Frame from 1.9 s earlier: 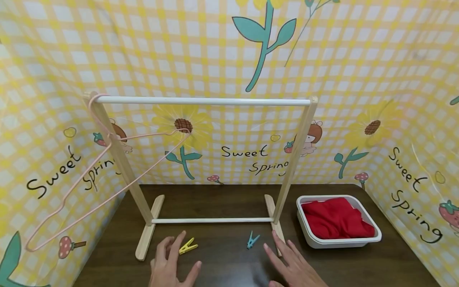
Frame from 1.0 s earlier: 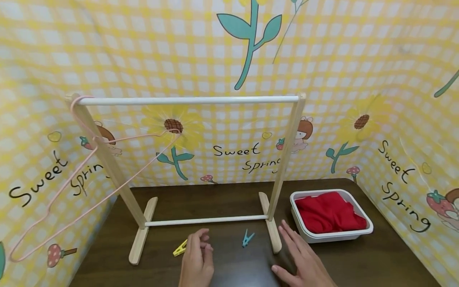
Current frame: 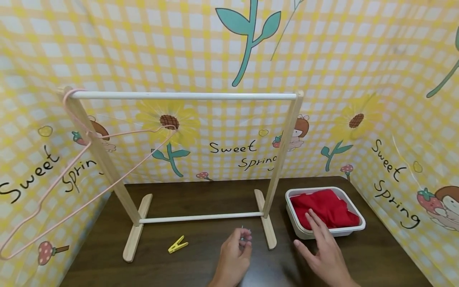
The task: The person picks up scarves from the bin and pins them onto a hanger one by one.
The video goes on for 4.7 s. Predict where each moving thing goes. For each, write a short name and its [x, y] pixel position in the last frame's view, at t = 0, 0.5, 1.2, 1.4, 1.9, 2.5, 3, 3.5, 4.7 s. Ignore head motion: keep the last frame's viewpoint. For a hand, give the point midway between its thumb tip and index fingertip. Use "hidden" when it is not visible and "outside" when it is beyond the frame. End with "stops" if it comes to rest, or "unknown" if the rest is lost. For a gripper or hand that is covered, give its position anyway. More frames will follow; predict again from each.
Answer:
left hand: [244, 236] [258, 236] [269, 234] [273, 232] [282, 232] [282, 227] [283, 221] [283, 216] [282, 209]
right hand: [292, 226] [303, 220] [314, 217] [316, 215] [319, 214] [325, 213] [329, 211] [332, 211] [336, 208]

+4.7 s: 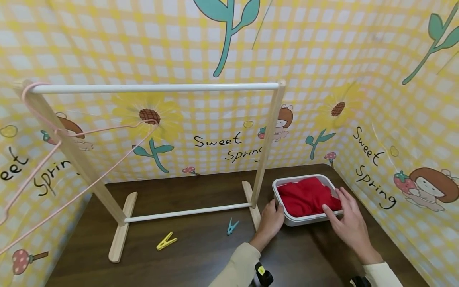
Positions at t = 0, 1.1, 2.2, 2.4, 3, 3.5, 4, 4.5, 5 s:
right hand: [320, 196] [318, 189] [314, 184] [313, 184] [309, 187] [308, 189] [304, 189] [303, 192] [300, 192]

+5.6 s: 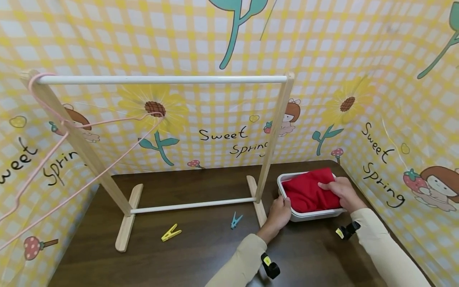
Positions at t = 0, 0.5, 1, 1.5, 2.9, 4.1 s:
red scarf: [310, 191] [310, 192] [309, 194] [312, 191] [318, 187] [320, 181]
right hand: [310, 186] [311, 186] [310, 187] [311, 186] [320, 172] [325, 159]

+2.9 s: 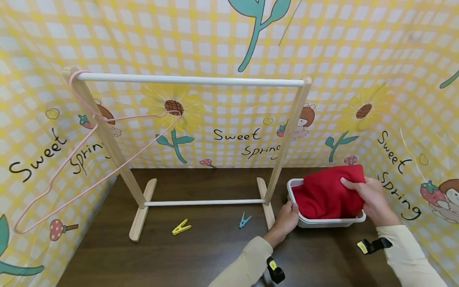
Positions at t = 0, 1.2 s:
right hand: [332, 178] [338, 164]

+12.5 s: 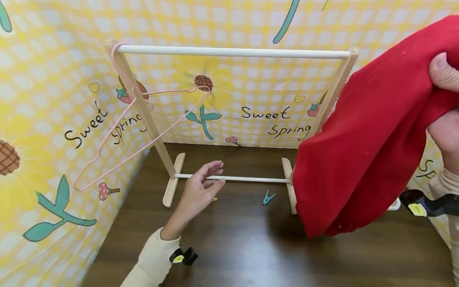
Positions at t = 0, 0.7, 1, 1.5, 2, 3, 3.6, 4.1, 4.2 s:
red scarf: hidden [354, 146] [345, 150] [329, 154] [321, 158] [301, 169] [301, 175] [303, 179] [301, 180]
pink wire hanger: [136, 118] [136, 118] [136, 118] [136, 118] [136, 118] [136, 118] [143, 124] [149, 122] [151, 122]
left hand: [216, 171] [193, 157] [185, 152] [166, 141] [142, 124] [127, 105] [135, 102] [141, 100] [143, 99]

